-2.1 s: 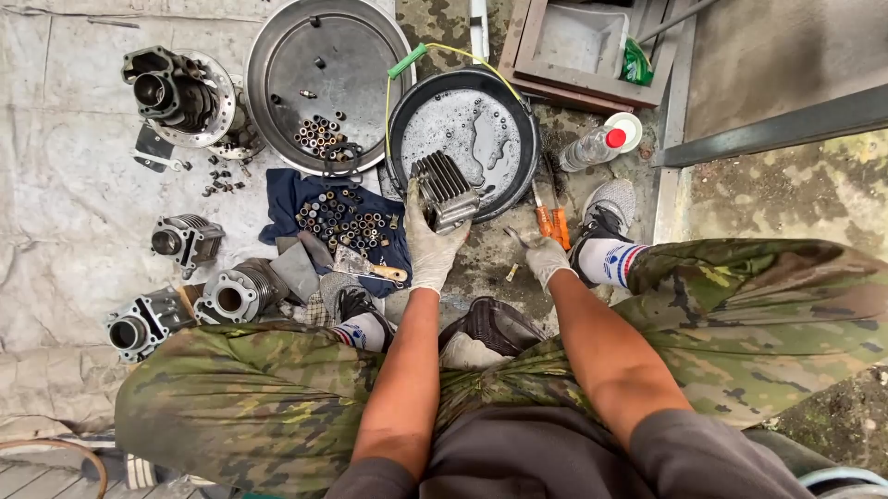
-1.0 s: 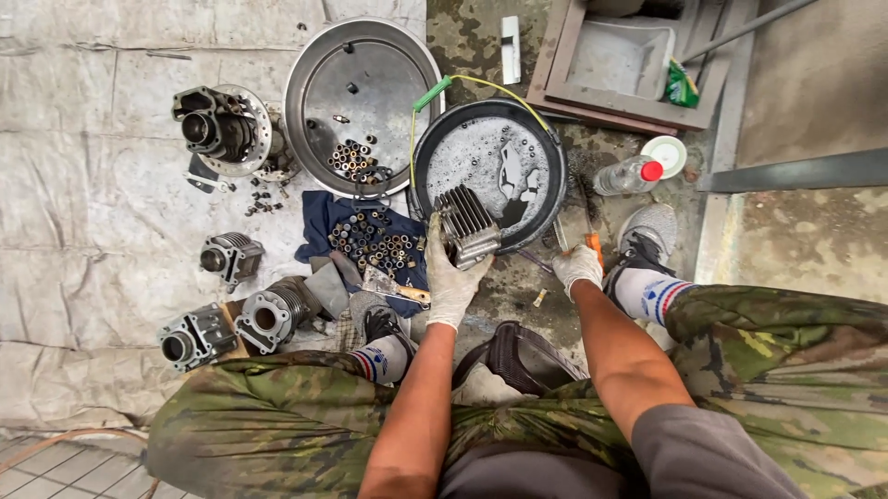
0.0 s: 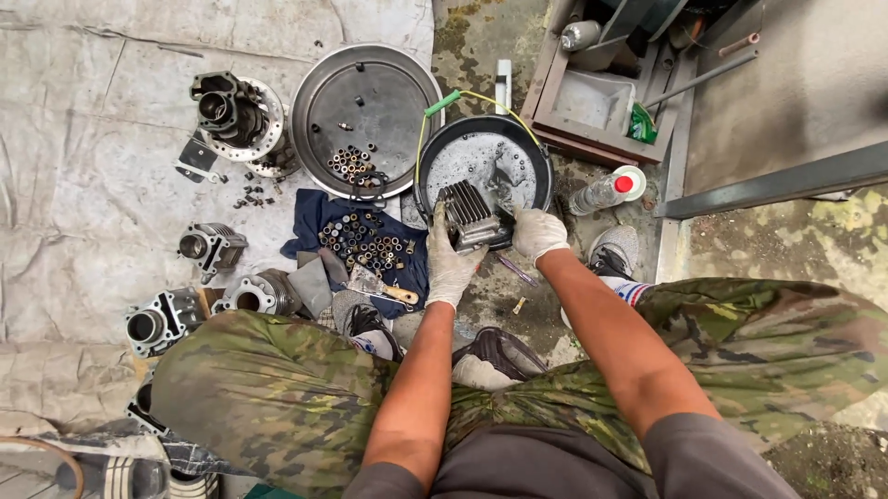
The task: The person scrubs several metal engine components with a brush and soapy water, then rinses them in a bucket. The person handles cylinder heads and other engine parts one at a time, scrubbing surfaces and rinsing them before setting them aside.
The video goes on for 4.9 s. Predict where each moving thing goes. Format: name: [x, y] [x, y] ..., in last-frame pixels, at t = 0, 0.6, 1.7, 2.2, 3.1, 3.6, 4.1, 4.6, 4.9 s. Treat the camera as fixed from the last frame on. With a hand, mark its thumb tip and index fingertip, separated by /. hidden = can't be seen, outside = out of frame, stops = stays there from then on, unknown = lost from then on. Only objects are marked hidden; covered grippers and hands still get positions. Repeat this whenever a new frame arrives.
wire brush with orange handle: [508, 218] [503, 204] [510, 198] [500, 218] [500, 208] [511, 182] [503, 214] [513, 226] [496, 232]
right hand: [520, 229]/[514, 213] [524, 256]/[516, 217] [523, 253]/[518, 215] [524, 278]/[519, 232] [517, 267]/[513, 223] [516, 234]/[514, 198] [502, 239]/[513, 221] [532, 272]/[525, 232] [515, 283]/[513, 236]

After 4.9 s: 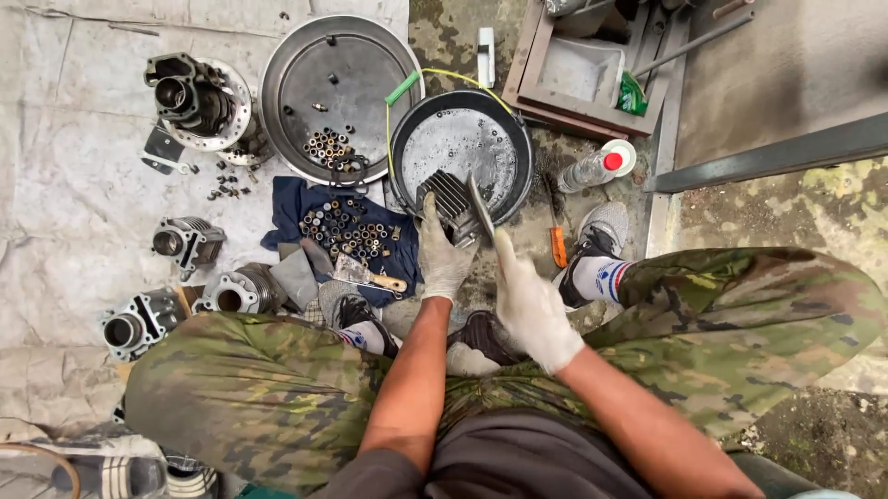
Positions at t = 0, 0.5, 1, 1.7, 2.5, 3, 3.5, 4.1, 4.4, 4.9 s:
wire brush with orange handle: [483, 215] [465, 200] [465, 218] [477, 216] [511, 227] [562, 217] [512, 225] [504, 223] stops
right hand: [503, 268]/[500, 218] [488, 260]/[479, 217] [494, 272]/[483, 226] [497, 270]/[490, 226] [520, 288]/[516, 241] [554, 279]/[551, 232] [527, 280]/[524, 237] [523, 272]/[519, 230] [517, 275]/[509, 240] [523, 270]/[512, 233]

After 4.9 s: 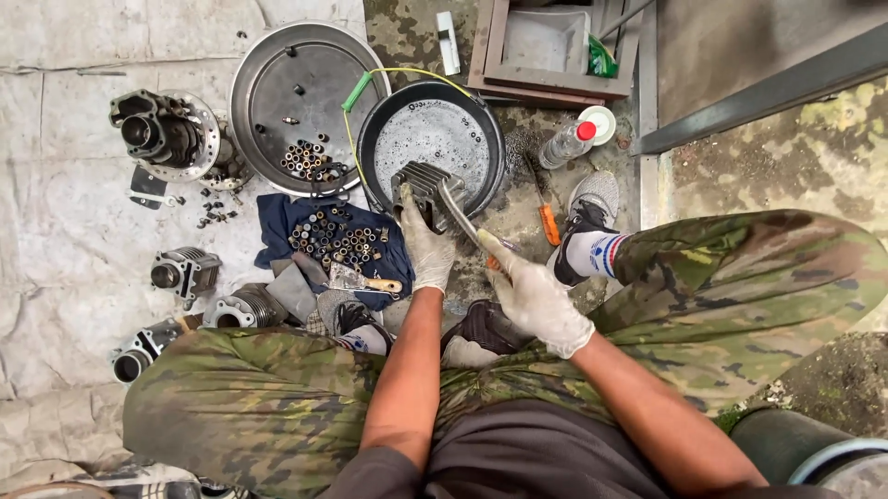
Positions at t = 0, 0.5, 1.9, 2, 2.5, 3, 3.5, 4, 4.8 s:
wire brush with orange handle: [465, 222] [466, 218] [499, 188] [488, 185] [471, 203] [468, 224] [459, 227] [462, 228] [492, 177]
left hand: [461, 221]/[408, 187] [460, 222]/[409, 188] [460, 220]/[404, 183] [464, 215]/[409, 182] [420, 200]/[404, 199] [419, 193]/[401, 199] [418, 192]/[398, 198] [413, 195]/[395, 202] [427, 210]/[403, 219]
right hand: [494, 263]/[480, 226] [489, 266]/[482, 235] [508, 237]/[508, 197] [507, 244]/[505, 198] [502, 259]/[489, 218] [505, 275]/[491, 233] [502, 274]/[484, 234] [502, 276]/[487, 237] [501, 187]/[504, 200]

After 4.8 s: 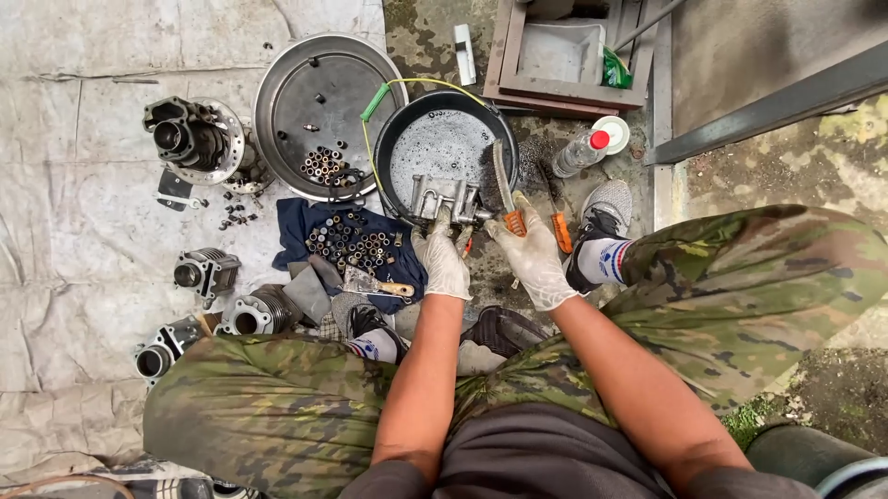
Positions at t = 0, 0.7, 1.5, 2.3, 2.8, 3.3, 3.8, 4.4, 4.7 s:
wire brush with orange handle: [504, 184] [492, 190] [496, 168] [536, 146] [525, 156] [529, 174] [533, 182] [514, 160] [540, 159]
left hand: [440, 217]/[416, 226] [454, 236]/[439, 231] [268, 205]/[239, 189] [292, 243]/[286, 227] [350, 239]/[342, 248] [353, 216]/[358, 225] [357, 215]/[356, 214] [310, 249]/[294, 245] [399, 160]/[397, 151]
right hand: [512, 193]/[515, 207] [484, 216]/[495, 196] [496, 203]/[499, 181] [561, 165]/[554, 142] [558, 180]/[549, 144] [574, 197]/[556, 162] [580, 206]/[583, 186] [565, 202]/[540, 145] [593, 191]/[588, 154]

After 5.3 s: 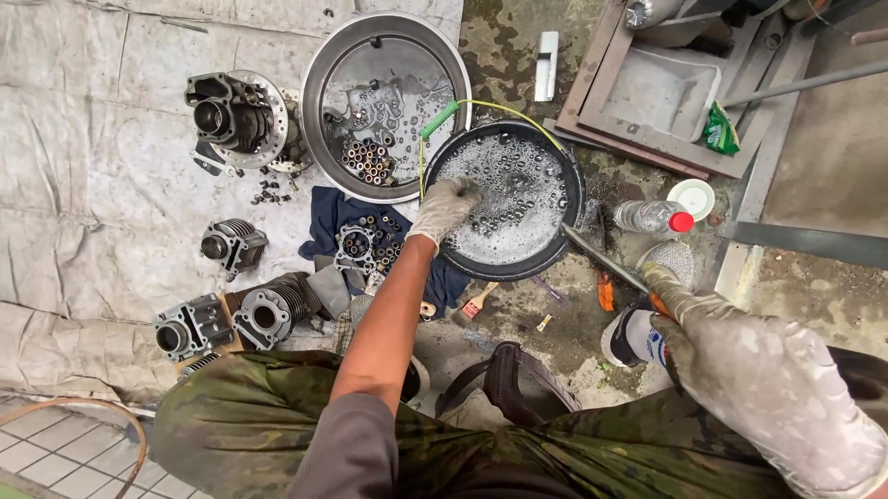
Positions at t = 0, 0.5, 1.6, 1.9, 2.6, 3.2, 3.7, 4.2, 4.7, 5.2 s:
finned metal engine cylinder block: hidden hidden hidden hidden hidden hidden [497, 228] [490, 228] [478, 233] [473, 247]
wire brush with orange handle: [612, 265] [604, 262] [615, 263] [611, 261] [616, 267] [619, 261] [642, 254] [634, 247] [567, 238] [571, 241]
left hand: [476, 201]/[479, 189] [480, 212]/[487, 191] [479, 222]/[473, 196] [485, 219]/[483, 219] [488, 221]/[486, 224] [491, 231]/[484, 233] [500, 247]/[478, 218] [496, 260]/[452, 212] [487, 265]/[444, 227] [468, 257]/[450, 257]
right hand: [658, 329]/[663, 267] [658, 324]/[670, 277] [708, 309]/[664, 231] [714, 324]/[655, 255] [694, 335]/[665, 272] [701, 329]/[665, 259] [703, 306]/[679, 240] [683, 300]/[673, 262] [595, 282]/[590, 239] [599, 285]/[594, 244]

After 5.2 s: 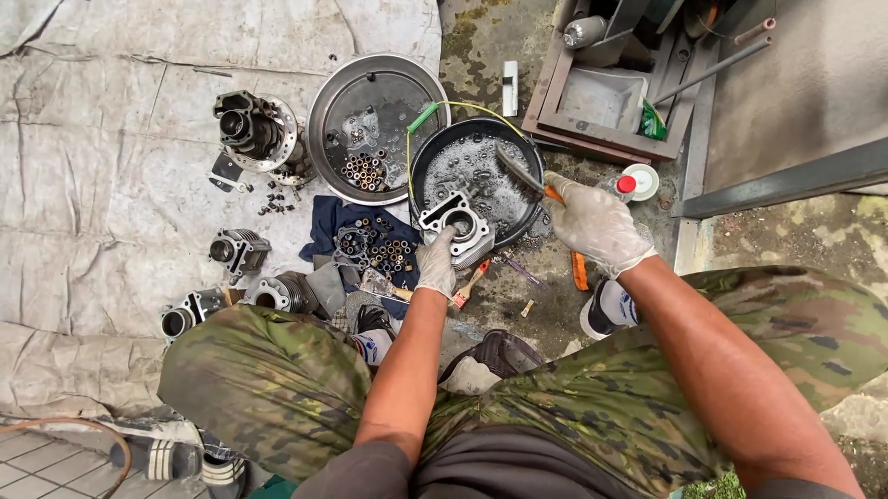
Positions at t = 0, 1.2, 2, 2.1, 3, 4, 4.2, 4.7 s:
finned metal engine cylinder block: [457, 229] [447, 229] [455, 233] [456, 231] hidden [440, 227] stops
wire brush with orange handle: [529, 177] [447, 171] [507, 182] [521, 172] [536, 156] [461, 207] [446, 190] [444, 177]
left hand: [452, 234]/[437, 242] [453, 238]/[418, 235] [459, 238]/[424, 236] [459, 233]/[421, 225] [472, 171]/[492, 152] [440, 236]/[406, 222] [440, 230]/[406, 220] [430, 236]/[402, 221]
right hand: [553, 208]/[548, 182] [458, 216]/[454, 193] [511, 209]/[514, 191] [526, 200]/[528, 183] [542, 188]/[542, 172] [472, 245]/[471, 221] [458, 231]/[459, 203] [446, 213]/[450, 196]

